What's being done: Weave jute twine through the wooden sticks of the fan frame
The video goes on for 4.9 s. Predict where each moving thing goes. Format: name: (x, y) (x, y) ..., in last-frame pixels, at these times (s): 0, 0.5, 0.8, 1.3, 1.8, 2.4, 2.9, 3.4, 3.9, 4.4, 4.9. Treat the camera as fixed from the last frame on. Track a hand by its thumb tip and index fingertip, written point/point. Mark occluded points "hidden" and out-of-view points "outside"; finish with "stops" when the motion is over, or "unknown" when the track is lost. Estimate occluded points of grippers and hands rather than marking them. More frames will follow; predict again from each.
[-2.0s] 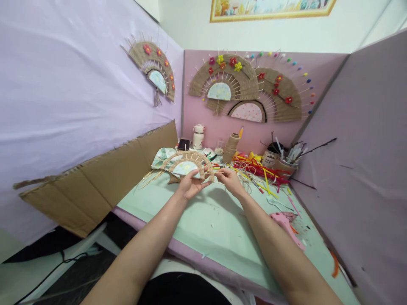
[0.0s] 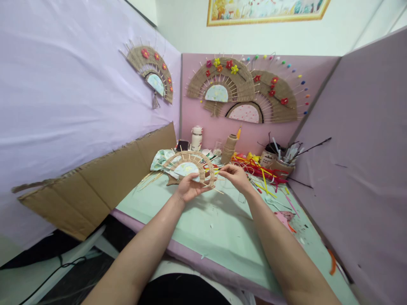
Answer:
woven fan frame with wooden sticks: (189, 164) (189, 164) (190, 164) (190, 165) (194, 166) (198, 168) (200, 170) (206, 174) (202, 173) (203, 176) (204, 183)
loose strand of jute twine: (233, 186) (233, 186) (234, 186) (238, 187) (235, 188) (233, 187) (232, 185) (232, 189) (230, 190) (232, 190) (239, 193)
left hand: (200, 174)/(210, 170) (200, 175)/(211, 168) (199, 175)/(211, 169) (199, 175)/(209, 170) (201, 178)/(211, 172) (200, 178)/(212, 175) (200, 180)/(212, 179) (198, 186)/(213, 185) (200, 180)/(211, 181) (199, 186)/(208, 183) (198, 187)/(211, 187)
right hand: (219, 172)/(221, 173) (217, 171)/(218, 172) (218, 172)/(219, 172) (226, 166)/(226, 168) (219, 171)/(219, 174) (222, 168)/(223, 171) (229, 165)/(227, 166) (228, 173)/(226, 175) (226, 174)/(224, 179) (230, 174)/(228, 176) (238, 171)/(236, 171)

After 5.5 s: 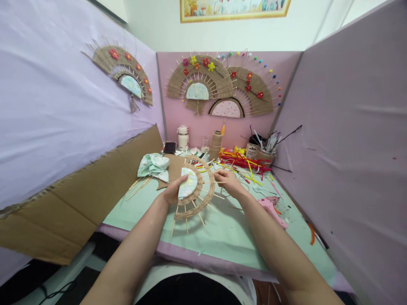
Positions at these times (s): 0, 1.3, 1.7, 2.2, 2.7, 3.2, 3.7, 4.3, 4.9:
woven fan frame with wooden sticks: (195, 186) (199, 194) (202, 198) (204, 202) (202, 214) (200, 224) (205, 214) (204, 219) (204, 222)
loose strand of jute twine: (225, 191) (230, 182) (230, 188) (230, 192) (228, 190) (229, 191) (227, 191) (228, 194) (226, 191)
left hand: (189, 176)/(198, 182) (199, 185)/(202, 182) (201, 190)/(206, 185) (201, 183)/(204, 182) (209, 183)/(211, 190) (213, 193)/(214, 202) (206, 183)/(206, 184) (201, 178)/(203, 181) (203, 180)/(204, 185)
right hand: (213, 173)/(212, 178) (227, 164)/(224, 165) (218, 170)/(217, 173) (214, 173)/(214, 176) (216, 173)/(214, 174) (211, 178)/(210, 180) (212, 177)/(212, 180) (210, 184)/(209, 187) (214, 173)/(215, 175)

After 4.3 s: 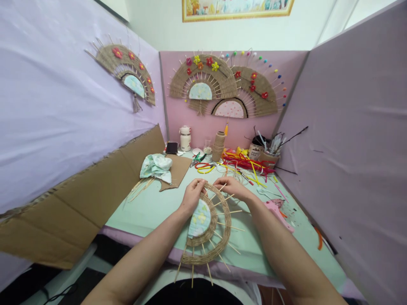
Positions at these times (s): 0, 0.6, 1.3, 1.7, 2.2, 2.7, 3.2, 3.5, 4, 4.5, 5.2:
woven fan frame with wooden sticks: (209, 222) (209, 225) (206, 219) (205, 218) (203, 212) (202, 205) (208, 203) (208, 200) (203, 194) (198, 186) (200, 181)
left hand: (205, 180)/(207, 183) (207, 182)/(208, 187) (203, 179)/(209, 181) (204, 184)/(209, 178) (199, 180)/(203, 175) (192, 175)/(196, 168) (195, 182)/(205, 174) (199, 191)/(206, 173) (194, 186)/(198, 169) (188, 180)/(191, 165) (200, 184)/(202, 181)
right hand: (214, 186)/(213, 189) (219, 174)/(219, 176) (214, 184)/(217, 190) (215, 178)/(213, 185) (226, 167)/(221, 174) (216, 176)/(215, 182) (216, 177)/(218, 181) (218, 174)/(218, 180) (225, 167)/(224, 174) (221, 171)/(219, 178) (222, 170)/(221, 177)

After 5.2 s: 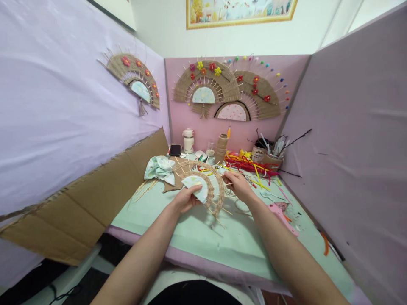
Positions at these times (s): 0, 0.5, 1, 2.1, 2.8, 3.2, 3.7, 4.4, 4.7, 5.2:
woven fan frame with wooden sticks: (202, 183) (193, 175) (189, 173) (186, 172) (177, 171) (175, 171) (171, 171) (172, 172) (175, 171) (180, 171)
loose strand of jute twine: (240, 202) (240, 201) (240, 201) (242, 182) (241, 184) (238, 186) (238, 187) (238, 186) stops
left hand: (203, 186)/(205, 183) (197, 180)/(198, 178) (193, 177)/(194, 173) (200, 182)/(200, 172) (190, 176)/(190, 167) (195, 178)/(195, 168) (195, 177)/(197, 169) (196, 178)/(201, 175) (199, 180)/(205, 179) (199, 184)/(205, 177)
right hand: (225, 172)/(224, 179) (230, 168)/(229, 176) (222, 175)/(219, 180) (220, 175)/(219, 181) (217, 177)/(215, 182) (211, 181)/(208, 186) (208, 184)/(206, 189) (211, 185)/(209, 187) (215, 180)/(215, 184) (217, 180)/(215, 181)

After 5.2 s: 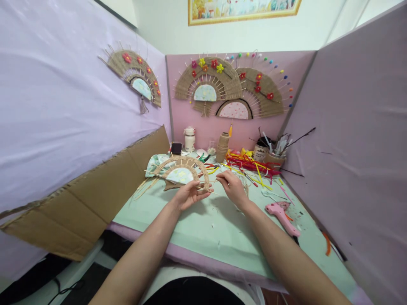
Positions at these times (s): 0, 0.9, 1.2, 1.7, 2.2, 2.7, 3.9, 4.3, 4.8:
woven fan frame with wooden sticks: (181, 169) (185, 171) (185, 170) (184, 169) (190, 170) (190, 169) (197, 174) stops
loose strand of jute twine: (241, 183) (242, 185) (242, 186) (240, 197) (238, 200) stops
left hand: (200, 182)/(206, 176) (203, 188)/(211, 178) (202, 187)/(209, 179) (201, 189)/(209, 182) (199, 196)/(210, 191) (198, 196)/(210, 177) (196, 203)/(214, 189) (198, 198)/(212, 183) (193, 176)/(206, 177)

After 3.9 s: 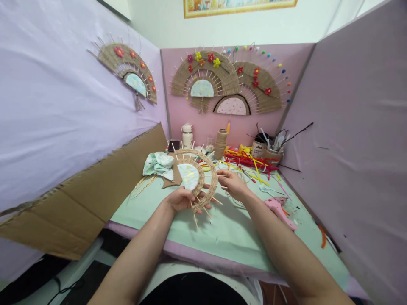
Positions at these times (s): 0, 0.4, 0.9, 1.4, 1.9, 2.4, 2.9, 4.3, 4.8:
woven fan frame with wooden sticks: (195, 171) (193, 169) (193, 170) (188, 171) (195, 177) (197, 181) (200, 186) (202, 201) (202, 203)
left hand: (193, 200)/(211, 187) (195, 195)/(209, 180) (190, 174)/(203, 174) (185, 174)/(198, 171) (190, 177)/(205, 179) (192, 180)/(206, 181) (194, 185)/(209, 186) (199, 192)/(202, 194) (199, 196)/(202, 197)
right hand: (216, 176)/(213, 176) (220, 170)/(216, 174) (217, 172)/(213, 177) (213, 175)/(209, 178) (216, 174)/(213, 177) (228, 165)/(227, 168) (222, 169)/(222, 174) (224, 169)/(222, 170) (225, 168)/(222, 171)

